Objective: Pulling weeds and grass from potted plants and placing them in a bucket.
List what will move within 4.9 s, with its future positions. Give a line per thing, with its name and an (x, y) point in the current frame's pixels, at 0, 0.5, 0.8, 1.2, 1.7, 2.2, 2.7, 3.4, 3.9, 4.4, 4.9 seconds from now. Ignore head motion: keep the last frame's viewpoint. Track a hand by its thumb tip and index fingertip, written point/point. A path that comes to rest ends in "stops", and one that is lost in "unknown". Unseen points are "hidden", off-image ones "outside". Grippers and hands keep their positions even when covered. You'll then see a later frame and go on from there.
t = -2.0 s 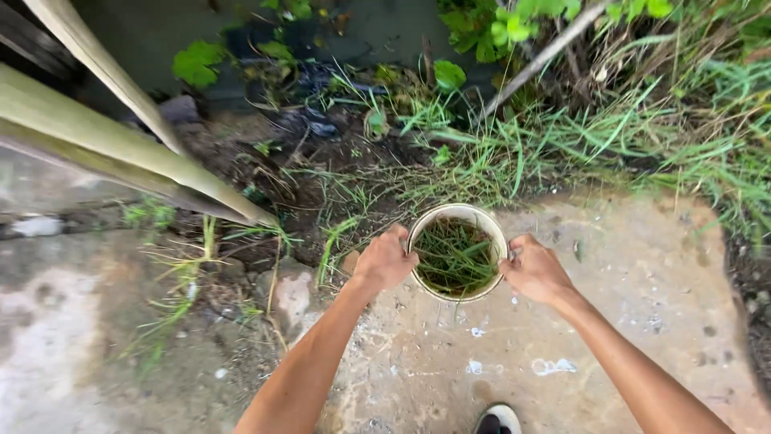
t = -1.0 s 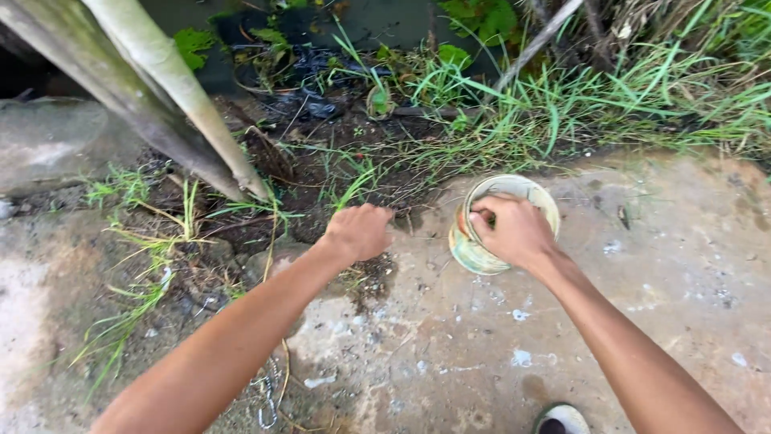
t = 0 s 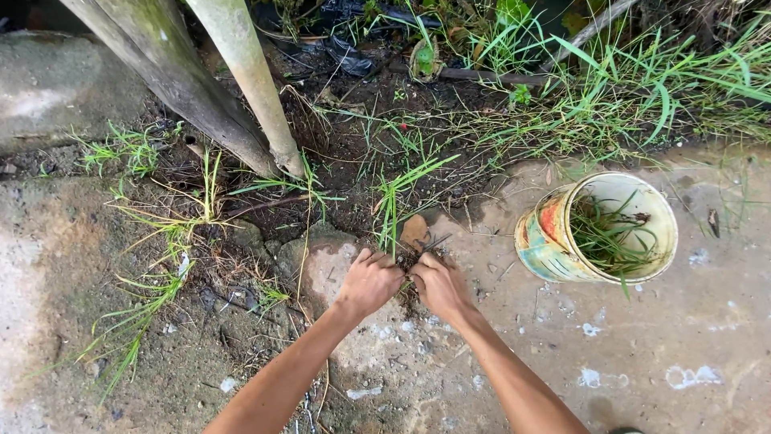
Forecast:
left hand: (398, 281)/(394, 282) (391, 265)/(397, 259) (387, 267)/(394, 266) (389, 266)/(397, 263) (373, 270)/(377, 275) (407, 250)/(409, 247) (391, 266)/(387, 275) (463, 187)/(464, 189) (566, 122)/(555, 117) (476, 112)/(476, 116) (341, 251)/(338, 246)
right hand: (419, 277)/(415, 275) (417, 272)/(413, 266) (431, 272)/(424, 256) (441, 280)/(429, 244) (451, 279)/(443, 274) (458, 276)/(450, 264) (456, 282)/(444, 281) (490, 191)/(488, 190) (606, 136)/(603, 121) (571, 143)/(567, 133) (392, 254)/(388, 247)

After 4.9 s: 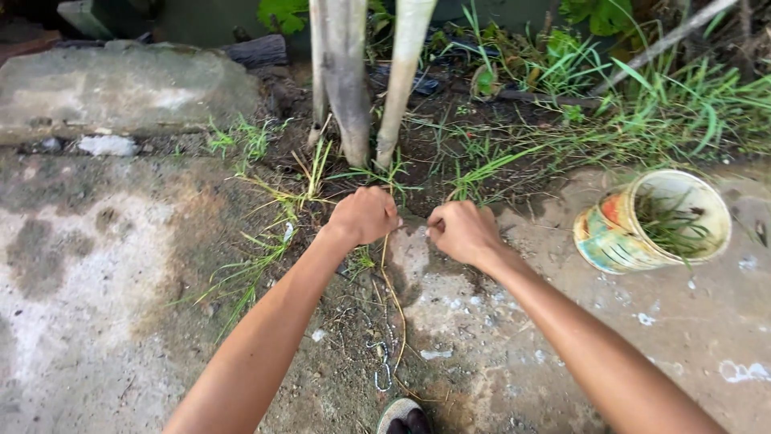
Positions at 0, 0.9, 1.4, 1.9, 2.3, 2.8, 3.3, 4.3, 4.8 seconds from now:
small green grass tuft: (361, 259) (355, 243) (352, 234) (466, 117) (729, 31) (738, 54) hidden hidden hidden
left hand: (396, 221)/(393, 219) (357, 289)/(352, 296) (362, 238)/(359, 236) (456, 138)/(454, 59) (644, 76)/(635, 61) (673, 91)/(667, 87) (623, 99)/(619, 80) (449, 178)/(438, 161) (410, 203)/(406, 202)
right hand: (437, 231)/(432, 227) (379, 290)/(381, 294) (376, 247)/(381, 244) (480, 138)/(481, 126) (670, 75)/(669, 68) (696, 100)/(694, 98) (652, 92)/(647, 88) (567, 125)/(562, 114) (538, 181)/(530, 164)

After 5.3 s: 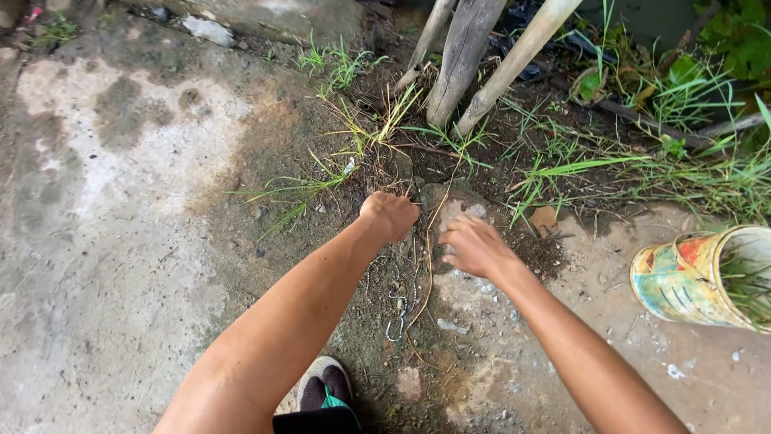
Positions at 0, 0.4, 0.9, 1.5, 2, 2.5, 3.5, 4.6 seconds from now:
left hand: (398, 233)/(398, 224) (370, 239)/(368, 228) (379, 235)/(377, 226) (451, 192)/(455, 183) (625, 169)/(623, 161) (706, 208)/(701, 208) (581, 176)/(578, 165) (542, 160)/(529, 147)
right hand: (448, 260)/(443, 241) (412, 269)/(406, 262) (412, 253)/(409, 255) (485, 189)/(481, 183) (648, 168)/(645, 159) (753, 226)/(745, 219) (674, 197)/(683, 206) (602, 208)/(599, 206)

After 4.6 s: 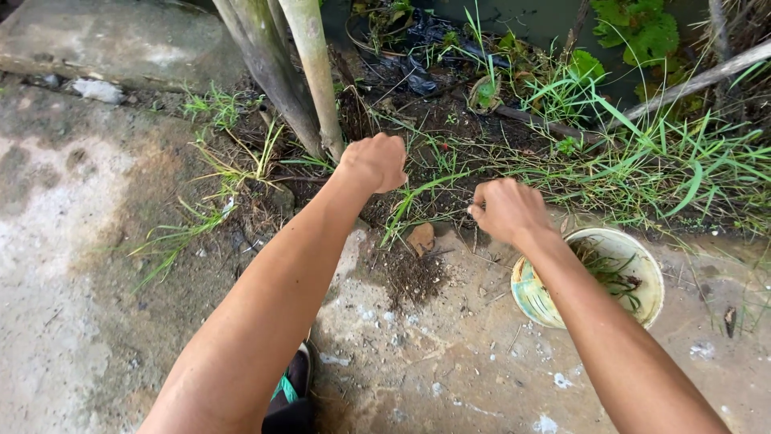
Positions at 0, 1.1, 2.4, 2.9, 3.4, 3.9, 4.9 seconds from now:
long-bladed grass clump with roots: (410, 200) (350, 240) (388, 235) (506, 235) (512, 170) (371, 208) (367, 196)
left hand: (403, 176)/(392, 164) (370, 249)/(364, 252) (427, 262)/(403, 265) (482, 190)/(469, 198) (528, 148)/(522, 150) (387, 227)/(380, 231) (387, 218)/(378, 225)
right hand: (477, 210)/(479, 207) (375, 234)/(375, 244) (422, 244)/(417, 252) (501, 211)/(501, 216) (519, 193)/(516, 200) (470, 219)/(467, 222) (463, 233)/(460, 237)

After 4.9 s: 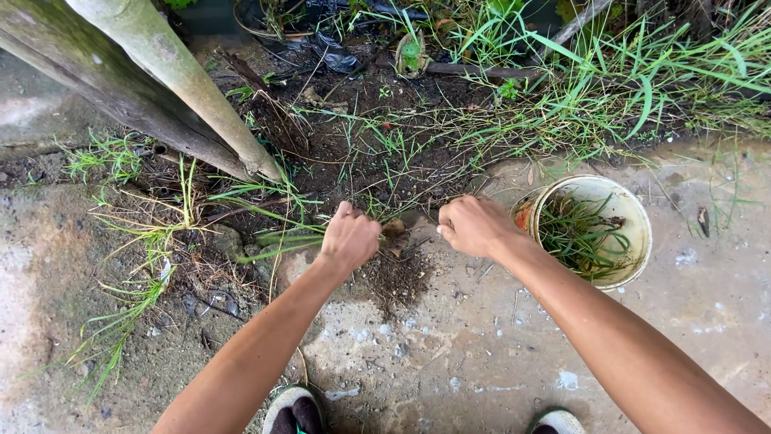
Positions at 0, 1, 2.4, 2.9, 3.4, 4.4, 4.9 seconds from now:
long-bladed grass clump with roots: (323, 235) (324, 244) (326, 244) (335, 239) (338, 226) (321, 185) (462, 112)
left hand: (367, 232)/(359, 242) (368, 246)/(369, 249) (370, 235)/(363, 238) (375, 237)/(374, 236) (381, 215)/(377, 224) (407, 191)/(407, 186) (596, 165)/(600, 126)
right hand: (449, 228)/(450, 230) (450, 227)/(449, 231) (456, 230)/(461, 236) (460, 231)/(465, 236) (463, 226)/(465, 228) (461, 216)/(460, 184) (621, 170)/(625, 152)

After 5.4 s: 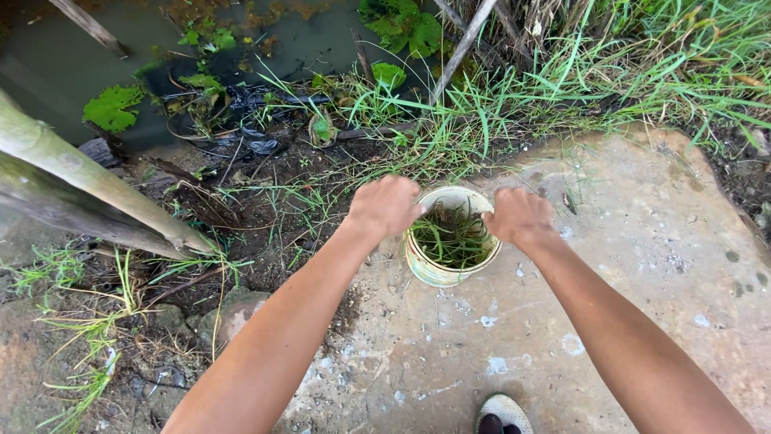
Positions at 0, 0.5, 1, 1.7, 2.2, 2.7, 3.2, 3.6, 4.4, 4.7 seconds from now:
white paint-stained plastic bucket: (451, 237) (458, 218) (481, 204) (364, 315) stops
left hand: (425, 212)/(413, 205) (404, 191)/(416, 207) (360, 192)/(359, 190) (315, 226)/(305, 215) (323, 256)/(322, 241) (246, 282)/(246, 283) (229, 359)/(212, 367) (228, 374)/(220, 386) (237, 367)/(230, 377) (239, 372)/(234, 380)
right hand: (485, 217)/(502, 216) (504, 225)/(503, 225) (514, 173)/(527, 173) (394, 188)/(396, 175) (396, 220)/(397, 212) (283, 295)/(285, 288) (246, 337)/(244, 332) (251, 363)/(242, 360) (267, 359)/(254, 360) (269, 361)/(258, 361)

